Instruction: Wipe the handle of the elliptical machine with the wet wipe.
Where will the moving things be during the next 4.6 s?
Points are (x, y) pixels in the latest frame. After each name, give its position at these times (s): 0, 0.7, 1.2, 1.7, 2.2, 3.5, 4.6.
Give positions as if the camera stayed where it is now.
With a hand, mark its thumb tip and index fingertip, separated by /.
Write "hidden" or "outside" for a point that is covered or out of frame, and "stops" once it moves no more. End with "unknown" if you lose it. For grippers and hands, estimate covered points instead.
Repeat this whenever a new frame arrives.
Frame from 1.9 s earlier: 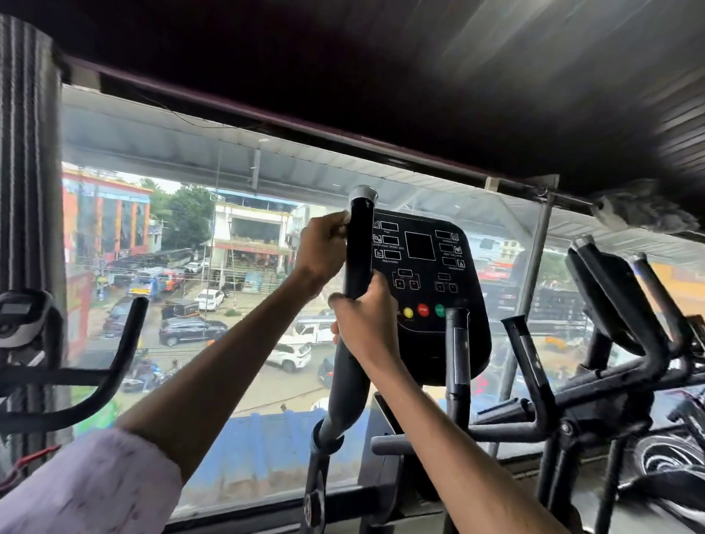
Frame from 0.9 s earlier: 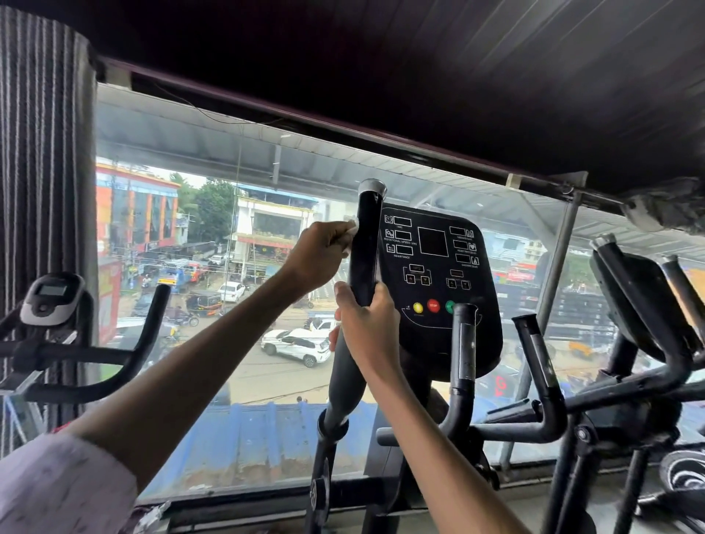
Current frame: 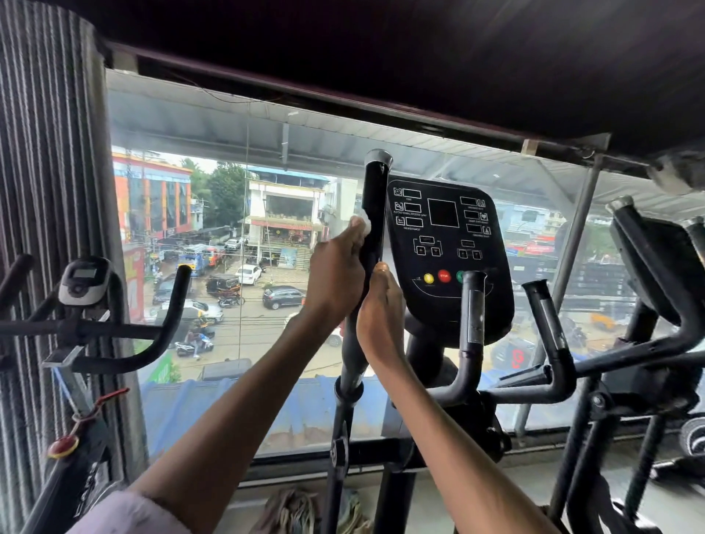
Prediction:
small white wet wipe: (361, 224) (362, 270) (334, 247) (322, 245) (356, 186) (356, 200) (351, 223)
left hand: (352, 242)/(366, 238) (348, 296)/(360, 262) (323, 252)/(326, 242) (320, 251)/(320, 251) (361, 189)/(357, 187) (358, 206)/(372, 201) (353, 228)/(364, 242)
right hand: (383, 270)/(357, 280) (384, 272)/(353, 281) (386, 265)/(367, 279) (388, 271)/(367, 280) (385, 271)/(369, 283) (386, 265)/(363, 284) (385, 271)/(367, 295)

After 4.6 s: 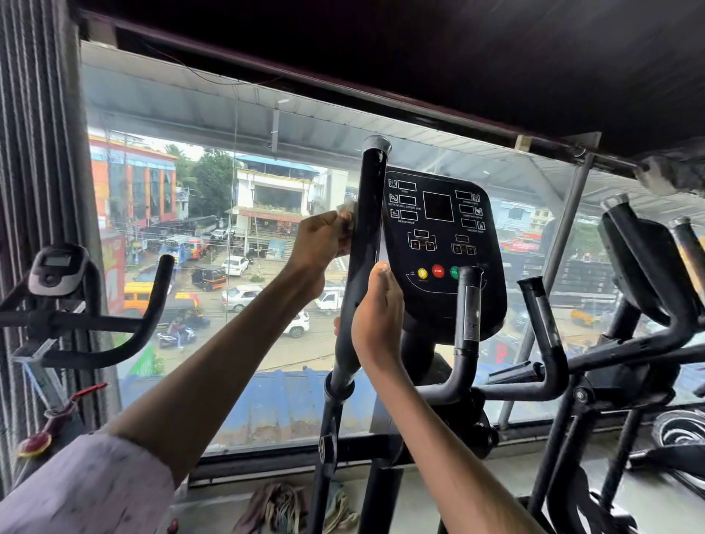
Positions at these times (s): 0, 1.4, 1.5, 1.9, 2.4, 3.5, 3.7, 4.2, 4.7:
small white wet wipe: (347, 215) (342, 247) (343, 254) (334, 308) (360, 250) (354, 264) hidden hidden hidden
left hand: (348, 219)/(360, 235) (340, 248)/(345, 269) (340, 257)/(344, 282) (324, 312)/(331, 327) (345, 244)/(353, 250) (326, 310)/(370, 355) (326, 311)/(369, 358) (322, 312)/(369, 358) (309, 317)/(370, 334)
right hand: (382, 265)/(363, 291) (387, 268)/(369, 300) (387, 266)/(368, 288) (388, 276)/(392, 275) (366, 252)/(365, 235) (383, 294)/(363, 278) (392, 270)/(371, 251) (385, 286)/(365, 271) (370, 336)/(355, 333)

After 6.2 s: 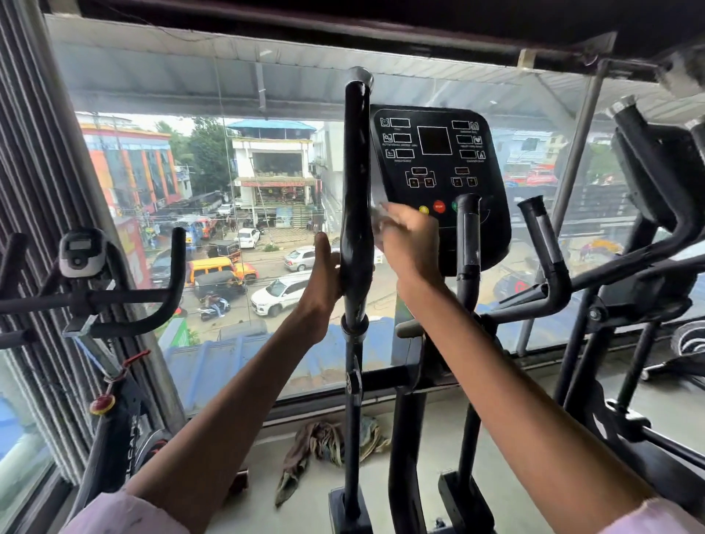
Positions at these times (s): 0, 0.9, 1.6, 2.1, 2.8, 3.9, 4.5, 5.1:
left hand: (320, 233)/(370, 265) (362, 219)/(345, 199) stops
right hand: (378, 215)/(373, 206) (380, 274)/(367, 258) (381, 296)/(367, 276) (374, 298)/(361, 284) (377, 319)/(368, 298) (367, 322)/(365, 308) (368, 325)/(365, 311) (370, 318)/(365, 307)

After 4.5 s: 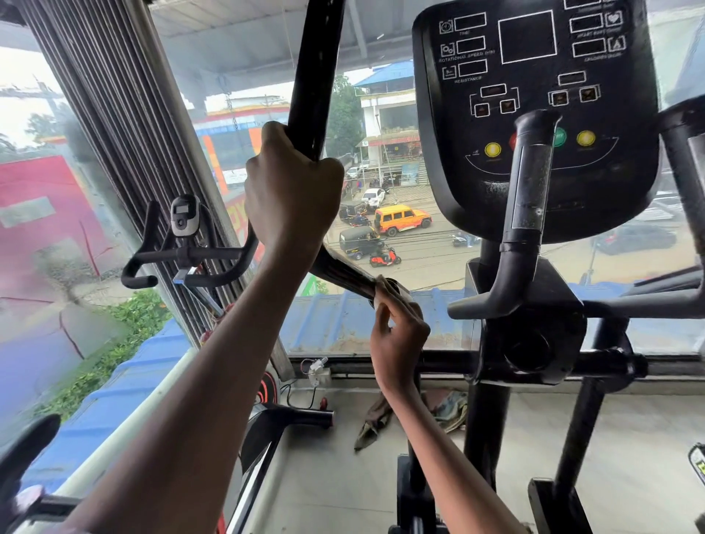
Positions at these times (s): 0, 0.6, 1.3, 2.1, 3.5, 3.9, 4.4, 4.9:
small white wet wipe: (390, 287) (389, 283) (384, 288) hidden (387, 285) (387, 292) (389, 301) (390, 314)
left hand: (316, 170)/(296, 149) (317, 166)/(297, 148) (316, 169)/(296, 151) (316, 170)/(295, 152) (315, 169)/(295, 151) (313, 171)/(294, 153) (317, 166)/(297, 149) (368, 319)/(373, 341)
right hand: (383, 302)/(379, 286) (386, 294)/(379, 280) (368, 301)/(361, 278) (365, 277)/(355, 255) (396, 296)/(385, 284) (385, 288)/(367, 267) (392, 297)/(381, 298) (406, 314)/(399, 302)

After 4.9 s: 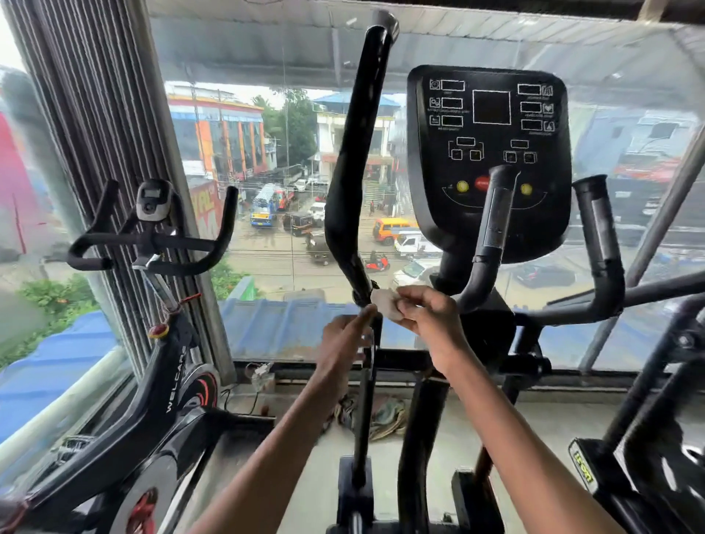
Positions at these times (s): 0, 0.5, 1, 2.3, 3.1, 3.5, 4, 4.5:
small white wet wipe: (387, 304) (339, 305) (348, 281) (350, 283) (345, 280) (350, 293) (347, 278) (350, 274)
left hand: (371, 305)/(370, 325) (329, 290)/(320, 298) (346, 296)/(356, 277) (339, 312)/(350, 276) (340, 297)/(355, 275) (332, 314)/(348, 286) (342, 280)/(348, 269) (342, 283)/(352, 267)
right hand: (399, 305)/(396, 294) (384, 272)/(386, 270) (332, 165)/(329, 195) (334, 165)/(337, 194) (335, 165)/(344, 195) (335, 166)/(335, 195) (337, 166)/(345, 194) (338, 167)/(347, 195)

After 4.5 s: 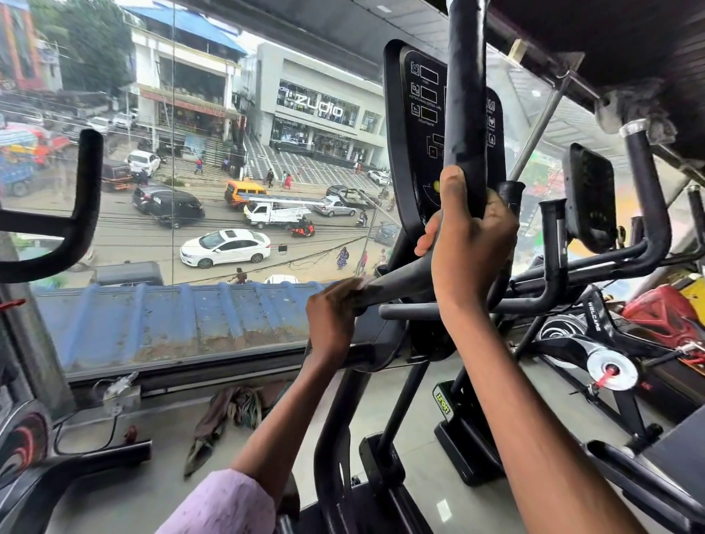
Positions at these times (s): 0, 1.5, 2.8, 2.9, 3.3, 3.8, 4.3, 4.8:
small white wet wipe: (361, 285) (382, 276) (361, 312) (366, 312) (368, 311) (389, 307) (406, 301) (421, 295)
left hand: (351, 296)/(364, 277) (368, 312)/(381, 278) (363, 300)/(369, 296) (367, 301)/(374, 296) (364, 300)/(375, 294) (379, 314)/(389, 310) (406, 306)/(409, 302) (420, 286)/(417, 301)
right hand: (455, 174)/(442, 207) (455, 173)/(442, 205) (458, 176)/(445, 205) (457, 178)/(444, 206) (457, 178)/(446, 206) (457, 179)/(445, 206) (451, 180)/(450, 200) (474, 249)/(481, 230)

